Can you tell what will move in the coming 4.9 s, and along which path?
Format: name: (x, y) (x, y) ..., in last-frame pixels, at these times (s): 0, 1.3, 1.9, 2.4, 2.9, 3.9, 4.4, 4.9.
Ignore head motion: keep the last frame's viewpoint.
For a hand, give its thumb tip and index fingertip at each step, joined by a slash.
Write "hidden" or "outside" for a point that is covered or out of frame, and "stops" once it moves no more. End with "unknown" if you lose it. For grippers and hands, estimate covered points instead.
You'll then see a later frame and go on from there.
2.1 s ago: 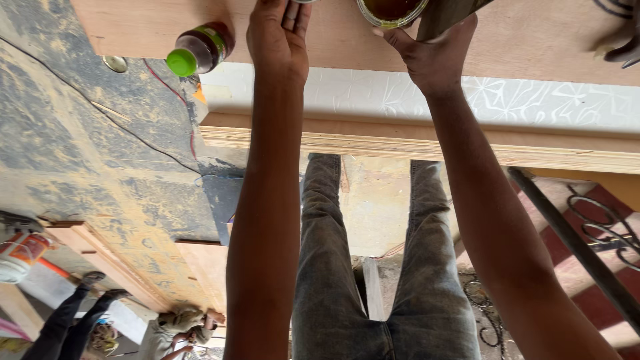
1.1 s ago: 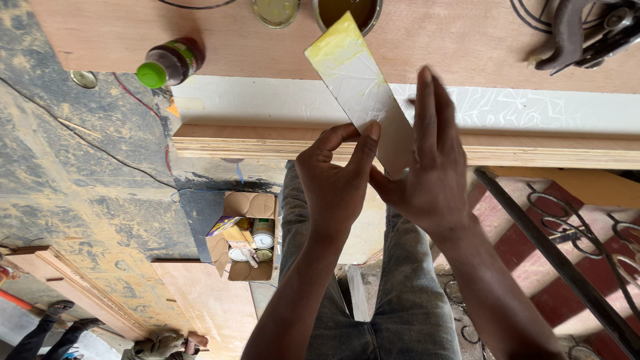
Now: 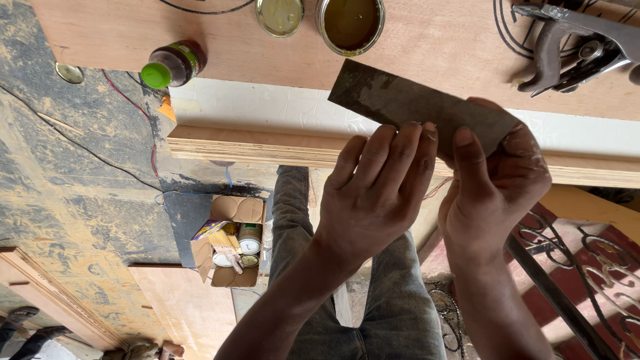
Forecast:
white laminate glue spreader strip: (422, 108) (463, 97) (398, 15) (468, 46) (463, 54) (243, 123) (206, 138) (189, 136)
left hand: (425, 157)/(422, 128) (384, 120)/(375, 96) (298, 161)/(302, 145) (297, 160)/(304, 149) (295, 162)/(301, 152) (250, 225)/(254, 218) (245, 233)/(248, 226) (238, 234)/(240, 226)
right hand: (465, 135)/(473, 122) (454, 102)/(464, 101) (383, 5)/outside (470, 45)/(489, 26) (467, 56)/(470, 48) (250, 125)/(244, 122) (211, 143)/(204, 141) (192, 135)/(186, 134)

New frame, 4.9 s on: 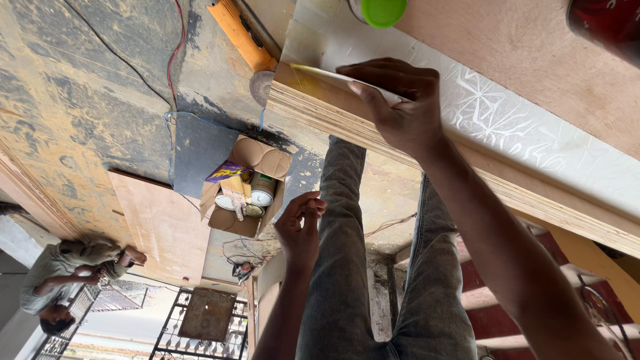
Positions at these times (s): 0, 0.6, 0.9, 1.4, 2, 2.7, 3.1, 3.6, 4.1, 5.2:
white laminate glue spreader strip: (352, 83) (332, 75) (344, 65) (384, 81) (378, 87) (351, 52) (406, 121) (385, 104) (367, 79) (365, 91)
left hand: (313, 202)/(317, 194) (310, 199)/(314, 191) (304, 195)/(308, 188) (302, 194)/(306, 187) (302, 197)/(307, 190) (301, 195)/(305, 188) (300, 196)/(304, 189) (298, 197)/(304, 190) (298, 200)/(303, 192) (292, 206)/(296, 200)
right hand: (357, 83)/(349, 78) (328, 76)/(323, 71) (344, 68)/(335, 65) (383, 80)/(373, 73) (376, 90)/(370, 86) (347, 65)/(347, 51) (396, 122)/(387, 116) (380, 106)/(370, 100) (359, 81)/(353, 76) (370, 92)/(359, 94)

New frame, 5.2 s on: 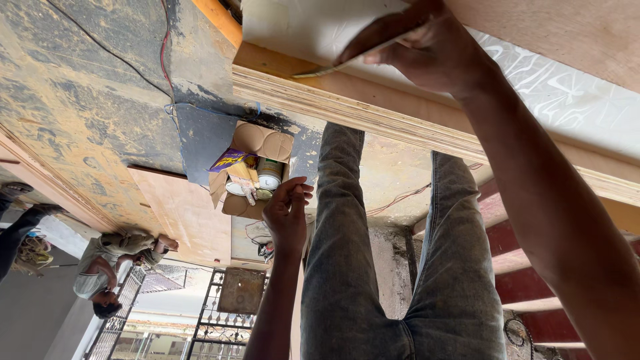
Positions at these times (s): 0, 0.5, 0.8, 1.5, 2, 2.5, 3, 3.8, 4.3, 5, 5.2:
white laminate glue spreader strip: (360, 54) (338, 59) (298, 41) (411, 45) (348, 89) (401, 84) (382, 30) (376, 76) (359, 42) (322, 20) (378, 34)
right hand: (365, 55)/(353, 58) (351, 51)/(336, 57) (309, 31)/(295, 38) (405, 53)/(401, 47) (353, 87)/(333, 91) (397, 83)/(376, 83) (381, 49)/(374, 43) (378, 75)/(365, 72) (359, 50)/(352, 51) (326, 24)/(316, 32) (368, 53)/(362, 49)

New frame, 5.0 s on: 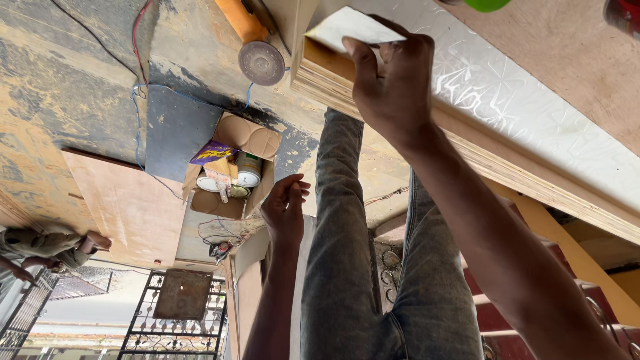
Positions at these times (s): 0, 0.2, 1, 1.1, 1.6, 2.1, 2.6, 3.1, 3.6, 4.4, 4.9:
white laminate glue spreader strip: (353, 28) (412, 49) (373, 48) (404, 58) (407, 62) (424, 100) (414, 165) (406, 141) (336, 23) (376, 58) (413, 86)
left hand: (296, 184)/(301, 177) (296, 184)/(301, 177) (297, 185)/(303, 179) (296, 182)/(302, 176) (290, 185)/(295, 179) (328, 195)/(328, 175) (409, 166)/(415, 145) (460, 179)/(423, 115) (409, 198)/(416, 193) (386, 198)/(391, 196) (373, 202)/(379, 200)
right hand: (355, 33)/(345, 38) (399, 65)/(394, 61) (388, 57)/(393, 38) (398, 65)/(399, 60) (404, 68)/(395, 69) (415, 103)/(409, 95) (429, 178)/(436, 158) (449, 183)/(423, 135) (392, 31)/(351, 15) (449, 51)/(395, 49) (478, 79)/(427, 78)

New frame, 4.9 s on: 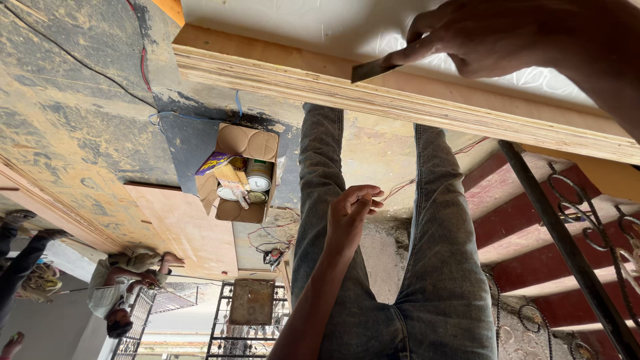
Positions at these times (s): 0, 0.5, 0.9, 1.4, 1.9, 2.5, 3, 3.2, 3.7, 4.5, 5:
white laminate glue spreader strip: (378, 68) (325, 43) (357, 45) (476, 49) outside outside outside outside outside outside outside
left hand: (368, 193)/(376, 190) (362, 189)/(371, 185) (361, 189)/(370, 185) (353, 189)/(361, 183) (372, 189)/(379, 184) (375, 187)/(382, 184) (378, 188)/(382, 184) (379, 190)/(383, 187) stops
right hand: (447, 45)/(390, 57) (397, 38)/(342, 32) (432, 32)/(373, 40) (577, 77)/(503, 48) outside outside outside outside outside outside outside

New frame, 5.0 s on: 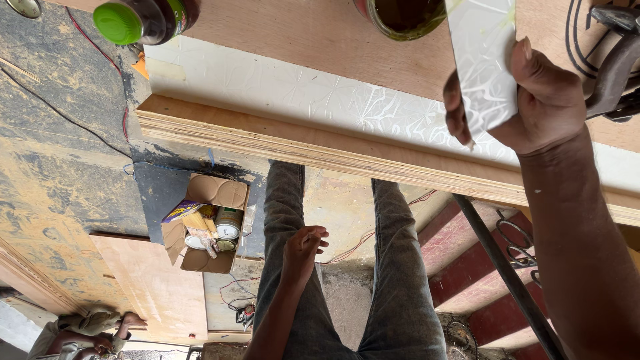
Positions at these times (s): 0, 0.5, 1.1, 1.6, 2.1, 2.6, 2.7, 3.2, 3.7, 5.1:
white laminate glue spreader strip: (484, 58) (600, 140) (283, 123) (297, 131) (346, 142) (265, 114) (266, 114) (293, 123) (240, 97) (338, 120)
right hand: (526, 45)/(456, 49) (632, 137)/(570, 134) (327, 130)/(298, 115) (338, 144)/(308, 131) (388, 151)/(358, 141) (309, 114)/(287, 105) (313, 120)/(287, 108) (342, 127)/(313, 108) (297, 118)/(289, 101) (380, 123)/(367, 98)

